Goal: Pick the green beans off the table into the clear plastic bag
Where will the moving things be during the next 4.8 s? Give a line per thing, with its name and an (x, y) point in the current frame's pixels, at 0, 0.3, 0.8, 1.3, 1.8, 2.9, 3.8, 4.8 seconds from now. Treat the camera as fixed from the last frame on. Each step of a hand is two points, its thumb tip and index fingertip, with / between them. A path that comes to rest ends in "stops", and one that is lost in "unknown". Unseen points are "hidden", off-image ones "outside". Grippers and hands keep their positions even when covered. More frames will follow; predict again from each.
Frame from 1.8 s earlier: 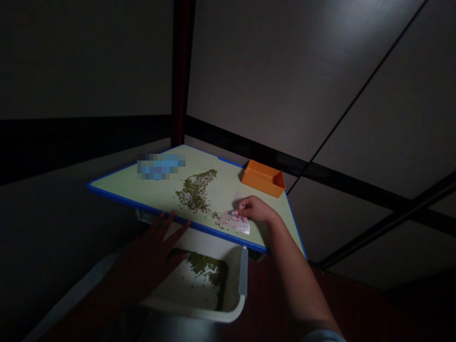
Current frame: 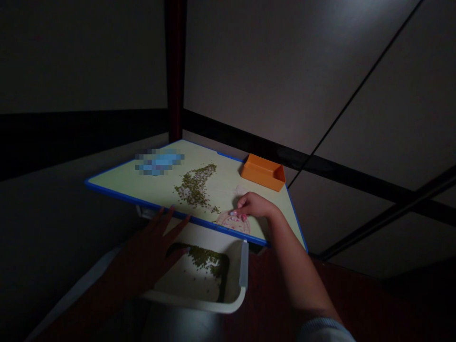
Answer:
pink translucent plastic protractor: (233, 222) (234, 223) (230, 217) (236, 209) (239, 212) (242, 216) (236, 221) (237, 212)
right hand: (232, 216)/(240, 218) (230, 219)/(239, 221) (227, 213)/(235, 215) (236, 202)/(245, 207) (237, 206)/(244, 209) (240, 210)/(247, 212) (234, 214)/(243, 216) (234, 206)/(245, 210)

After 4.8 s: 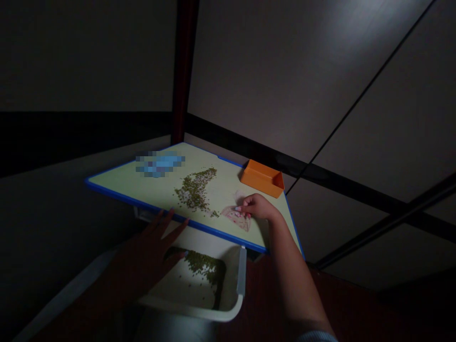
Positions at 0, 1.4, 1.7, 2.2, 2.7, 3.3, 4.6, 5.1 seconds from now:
pink translucent plastic protractor: (236, 217) (225, 212) (232, 214) (237, 215) (241, 220) stops
right hand: (234, 211)/(244, 215) (225, 203)/(229, 208) (231, 207)/(237, 212) (236, 209)/(242, 212) (237, 213)/(245, 215) (236, 215)/(243, 216) stops

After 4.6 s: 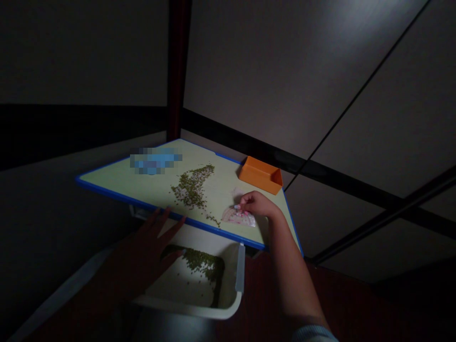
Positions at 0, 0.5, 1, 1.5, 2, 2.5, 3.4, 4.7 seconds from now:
pink translucent plastic protractor: (239, 217) (238, 218) (236, 217) (235, 222) (236, 220) (234, 222) (229, 217) (231, 224)
right hand: (235, 208)/(240, 213) (234, 210)/(240, 214) (233, 209)/(239, 214) (231, 214)/(239, 215) (233, 212)/(240, 214) (230, 215)/(239, 215) (225, 212)/(235, 214) (228, 217)/(237, 218)

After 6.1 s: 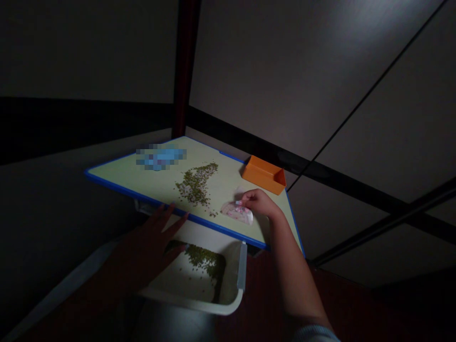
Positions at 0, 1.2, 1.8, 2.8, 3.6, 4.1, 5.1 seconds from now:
right hand: (237, 204)/(242, 209) (235, 209)/(243, 212) (235, 207)/(243, 211) (233, 205)/(241, 209) (233, 210)/(242, 212) (233, 209)/(242, 212) (232, 214)/(239, 215)

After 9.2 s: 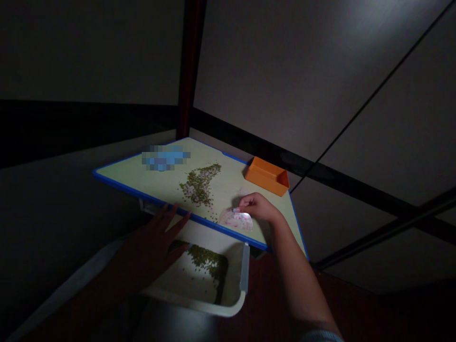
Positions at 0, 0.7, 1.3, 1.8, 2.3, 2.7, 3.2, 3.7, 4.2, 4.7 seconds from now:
pink translucent plastic protractor: (236, 219) (237, 217) (236, 217) (235, 219) (234, 219) (232, 220) (232, 220) (230, 219) (227, 218) (227, 217)

